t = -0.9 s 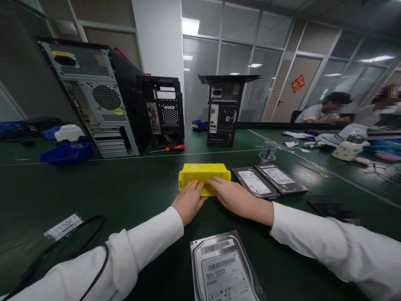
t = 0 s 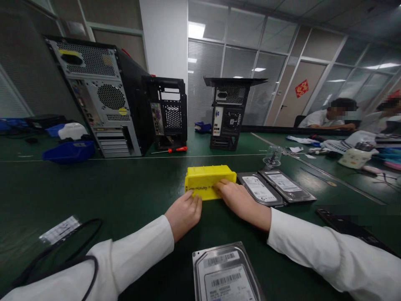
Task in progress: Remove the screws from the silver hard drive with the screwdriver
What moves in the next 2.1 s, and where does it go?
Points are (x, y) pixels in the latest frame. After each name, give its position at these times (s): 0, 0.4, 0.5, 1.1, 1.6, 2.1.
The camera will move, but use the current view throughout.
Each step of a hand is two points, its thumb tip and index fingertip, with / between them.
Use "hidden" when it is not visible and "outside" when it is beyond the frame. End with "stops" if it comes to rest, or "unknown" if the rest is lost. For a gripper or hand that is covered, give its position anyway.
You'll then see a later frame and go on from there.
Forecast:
small metal screw: hidden hidden hidden (239, 233) (238, 234) (242, 242)
left hand: (198, 207)/(201, 200) (198, 206)/(199, 201) (198, 205)/(199, 203) (231, 285)/(239, 237) (236, 299)/(240, 239) (235, 292)/(238, 242)
right hand: (221, 192)/(215, 189) (220, 193)/(214, 191) (222, 192)/(214, 189) (242, 239)/(236, 233) (241, 237)/(237, 232) (247, 248)/(241, 245)

